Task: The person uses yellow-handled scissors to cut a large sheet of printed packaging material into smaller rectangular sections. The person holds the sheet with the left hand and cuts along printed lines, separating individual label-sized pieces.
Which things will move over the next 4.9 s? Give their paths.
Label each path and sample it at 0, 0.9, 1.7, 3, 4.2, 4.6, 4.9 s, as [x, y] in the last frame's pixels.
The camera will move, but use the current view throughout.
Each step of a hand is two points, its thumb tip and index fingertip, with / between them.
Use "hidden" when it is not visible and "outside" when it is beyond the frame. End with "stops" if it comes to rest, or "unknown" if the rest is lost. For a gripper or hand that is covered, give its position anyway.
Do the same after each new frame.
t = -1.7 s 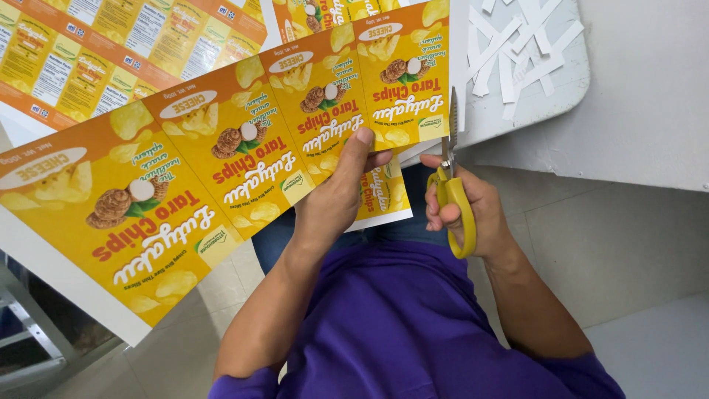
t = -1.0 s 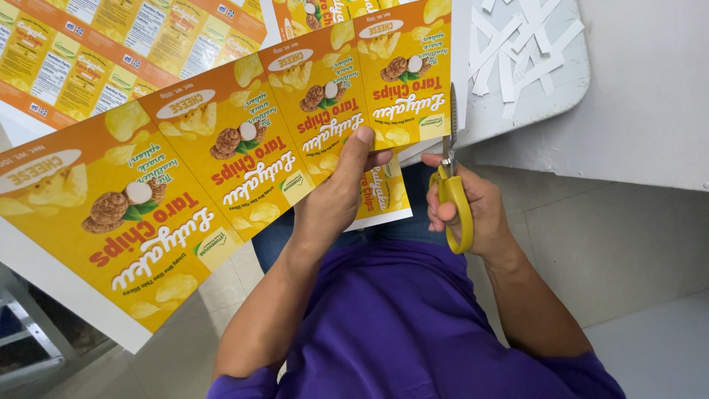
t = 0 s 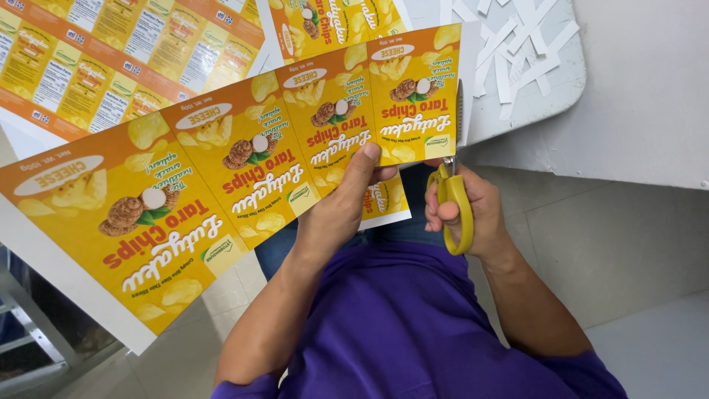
yellow-handled scissors: [451, 174] [451, 163] [451, 155] [492, 130] [437, 244] [406, 266] [382, 271]
strip of yellow taro chips labels: [244, 166] [243, 171] [242, 175] [230, 173] [203, 273] [149, 265] [132, 251]
thin white paper trim strip: [469, 78] [465, 77] [456, 81] [412, 192] hidden hidden hidden
left hand: [378, 150]/[385, 141] [378, 150]/[387, 143] [373, 154]/[378, 149] [357, 168]/[359, 168] [275, 301]/[290, 281] [232, 274]/[256, 259] [228, 260]/[244, 245]
right hand: [440, 218]/[431, 204] [440, 197]/[428, 182] [442, 180]/[425, 171] [470, 154]/[452, 125] [386, 274]/[402, 229] [407, 308]/[378, 232] [383, 324]/[361, 248]

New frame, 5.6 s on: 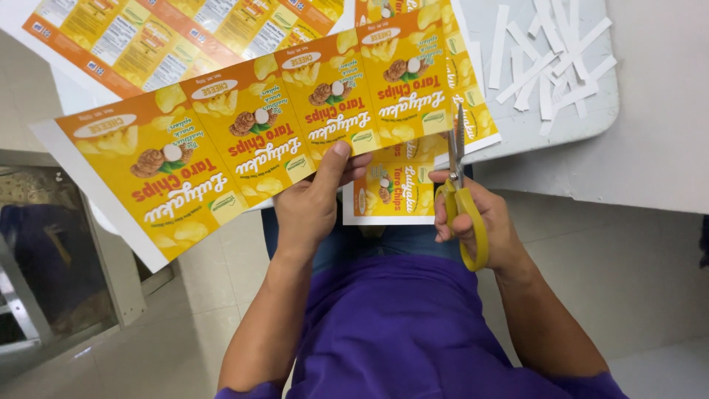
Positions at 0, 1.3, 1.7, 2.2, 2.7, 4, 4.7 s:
yellow-handled scissors: [459, 188] [435, 182] [410, 185] [483, 137] [495, 114] [368, 214] [354, 196]
strip of yellow taro chips labels: [266, 127] [231, 113] [227, 115] [200, 117] [203, 119] [214, 151] [231, 164]
white-edged strip of taro chips labels: [393, 166] [381, 123] [351, 148] [390, 124] [406, 105] [395, 98] [395, 98]
left hand: [345, 144]/[353, 146] [298, 119]/[314, 123] [304, 123]/[318, 126] [279, 121]/[287, 118] [283, 122]/[285, 118] [285, 155]/[297, 153] [305, 160]/[330, 164]
right hand: [461, 226]/[430, 180] [407, 211]/[422, 177] [395, 219]/[401, 177] [455, 171]/[466, 129] [472, 140]/[487, 109] [374, 251]/[349, 198] [357, 235]/[335, 192]

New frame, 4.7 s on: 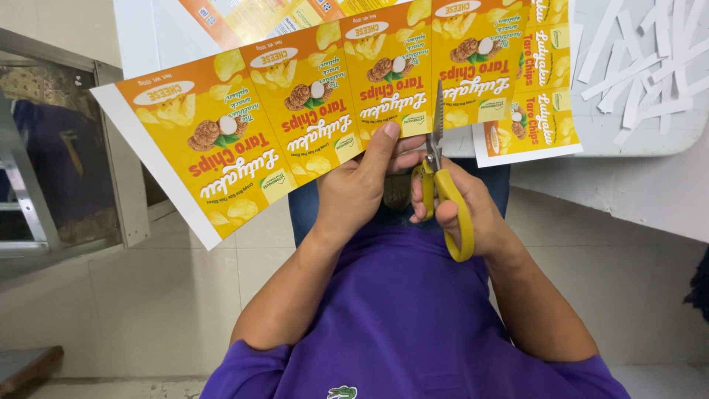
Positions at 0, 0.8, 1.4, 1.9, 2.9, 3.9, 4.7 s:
strip of yellow taro chips labels: [316, 107] [316, 106] [316, 106] [315, 106] [329, 113] [332, 114] [339, 130]
left hand: [402, 121]/[420, 131] [402, 122]/[419, 129] [402, 120]/[418, 126] [404, 115]/[420, 120] [408, 128]/[426, 137] [400, 139]/[407, 152] [395, 156]/[404, 166]
right hand: [445, 214]/[407, 162] [440, 213]/[407, 168] [437, 212]/[409, 172] [435, 211]/[410, 174] [437, 206]/[412, 189] [434, 203]/[409, 168] [429, 192]/[409, 191]

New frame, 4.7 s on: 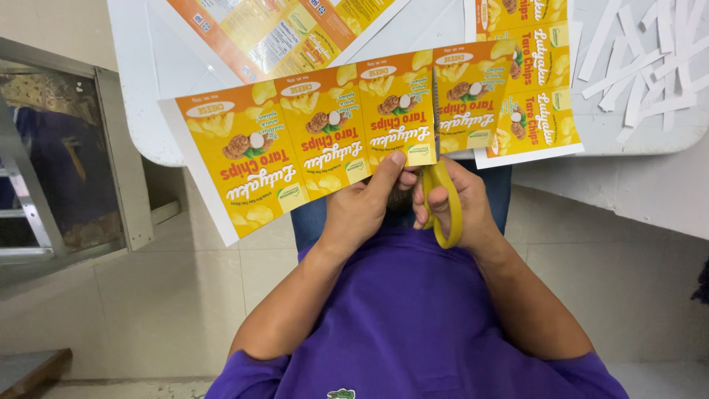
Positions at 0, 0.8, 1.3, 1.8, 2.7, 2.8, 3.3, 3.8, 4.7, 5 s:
yellow-handled scissors: [438, 164] [431, 167] [427, 168] [431, 172] [424, 205] [415, 199] [418, 179] stops
strip of yellow taro chips labels: [341, 131] [308, 152] [303, 159] [276, 187] [308, 75] [329, 77] [354, 96] stops
single yellow taro chips label: [471, 98] [449, 106] [437, 106] [424, 35] stops
left hand: [399, 156]/[407, 167] [392, 170]/[398, 179] [388, 176]/[394, 185] [365, 199]/[366, 201] [320, 124]/[342, 123] [334, 124]/[358, 123] [352, 141]/[387, 142] stops
right hand: [433, 193]/[413, 192] [423, 193]/[411, 198] [417, 190]/[406, 196] [397, 211]/[409, 168] [433, 240]/[400, 184] [423, 240]/[392, 183] [422, 218]/[388, 184] [420, 217]/[388, 185] [415, 221]/[395, 195] [414, 221]/[397, 199]

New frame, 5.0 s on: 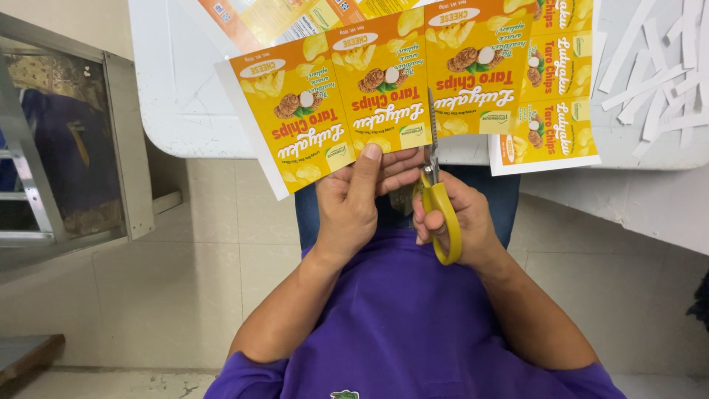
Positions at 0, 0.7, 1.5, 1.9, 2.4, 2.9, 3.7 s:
yellow-handled scissors: [433, 180] [440, 181] [442, 178] [442, 176] [439, 175] [436, 173] [458, 163]
strip of yellow taro chips labels: [377, 94] [392, 114] [357, 130] [357, 135] [354, 135] [356, 143] [371, 158]
single yellow taro chips label: hidden hidden [478, 104] [480, 112] [474, 109] [459, 115] [457, 33]
left hand: [375, 145]/[407, 148] [384, 162]/[412, 164] [389, 163]/[411, 169] [390, 170]/[414, 176] [387, 169]/[411, 176] [383, 175]/[412, 181] [398, 194]/[407, 196]
right hand: [428, 225]/[409, 202] [436, 218]/[415, 206] [437, 215]/[410, 201] [437, 208]/[412, 202] [431, 211]/[415, 200] [430, 201]/[410, 196] [417, 196]/[431, 166]

